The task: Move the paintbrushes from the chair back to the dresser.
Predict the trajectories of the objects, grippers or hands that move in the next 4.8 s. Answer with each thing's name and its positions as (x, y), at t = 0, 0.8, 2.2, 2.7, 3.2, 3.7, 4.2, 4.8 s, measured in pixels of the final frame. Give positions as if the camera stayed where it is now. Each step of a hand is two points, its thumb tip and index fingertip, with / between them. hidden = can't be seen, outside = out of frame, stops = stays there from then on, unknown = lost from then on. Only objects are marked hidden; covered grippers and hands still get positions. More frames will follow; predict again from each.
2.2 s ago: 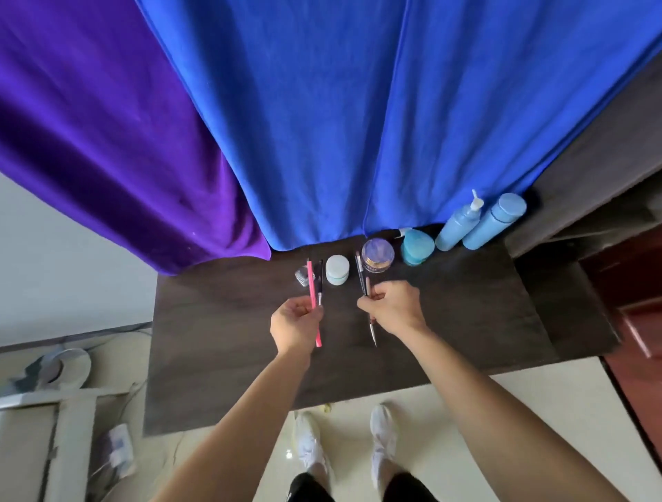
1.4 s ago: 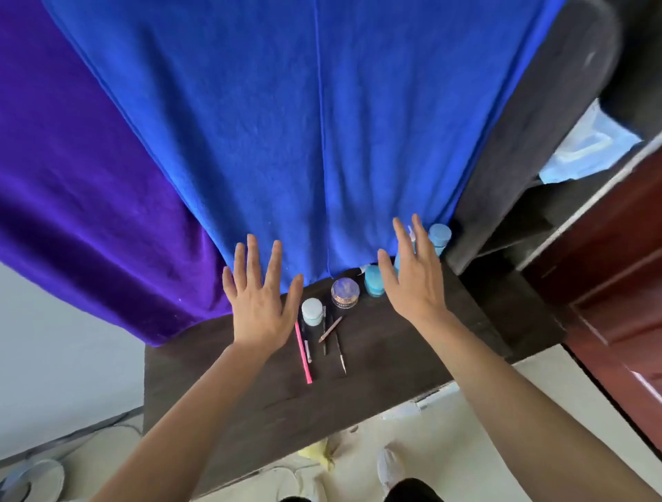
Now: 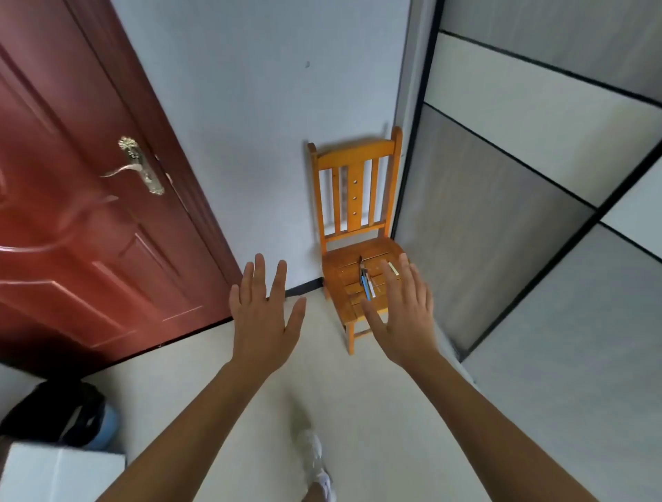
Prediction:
green-handled brush: hidden (369, 219) (367, 282) (359, 285) (352, 265) (294, 184) outside outside
blue pen: (366, 288) (366, 288) (365, 280) (361, 292) (359, 268) (330, 191) outside hidden
blush brush with pale handle: (370, 285) (370, 285) (379, 268) (374, 273) (383, 254) (338, 166) (38, 348) outside
short mint green stick: (393, 268) (393, 268) (388, 272) (383, 276) (390, 260) (348, 177) (82, 347) outside
left hand: (299, 298)/(281, 265) (360, 208)/(351, 202) (369, 284)/(362, 283) (363, 286)/(359, 286) (359, 265)/(356, 265) (316, 187)/(310, 183) outside outside
right hand: (365, 296)/(385, 262) (397, 210)/(408, 205) (386, 270)/(389, 270) (383, 275)/(383, 271) (389, 259)/(390, 260) (352, 175)/(348, 173) (103, 354)/(89, 351) outside

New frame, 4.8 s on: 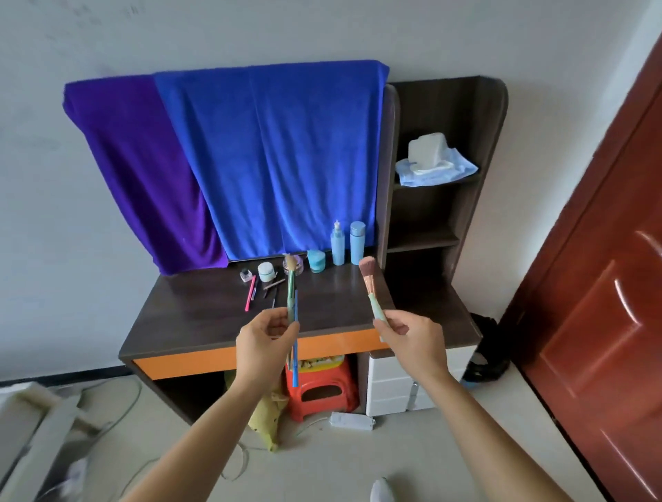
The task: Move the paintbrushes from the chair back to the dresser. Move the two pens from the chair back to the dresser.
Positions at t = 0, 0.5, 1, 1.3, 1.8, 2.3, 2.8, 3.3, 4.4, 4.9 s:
green-handled brush: (291, 290) (305, 250) (304, 275) (299, 288) stops
blue pen: (295, 342) (309, 274) (306, 290) stops
blush brush with pale handle: (372, 294) (340, 251) (333, 271) (330, 276) stops
short mint green stick: (379, 311) (345, 258) (335, 275) (357, 269) stops
left hand: (295, 325)/(293, 315) (309, 265)/(306, 259) (307, 284)/(303, 282) (305, 274)/(291, 271) (328, 222)/(319, 201) (451, 279)/(460, 258) outside unknown
right hand: (375, 320)/(376, 318) (342, 261)/(344, 263) (332, 274)/(335, 278) (339, 272)/(349, 267) (375, 224)/(391, 205) (522, 346)/(575, 344) unknown

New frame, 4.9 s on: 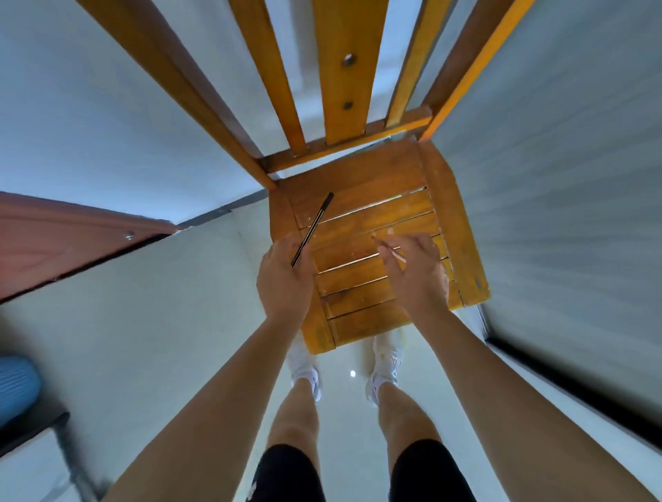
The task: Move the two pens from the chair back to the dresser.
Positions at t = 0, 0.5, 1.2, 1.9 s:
short rose-gold pen: (390, 249) outside hidden hidden
right hand: (382, 246)/(385, 240) outside unknown

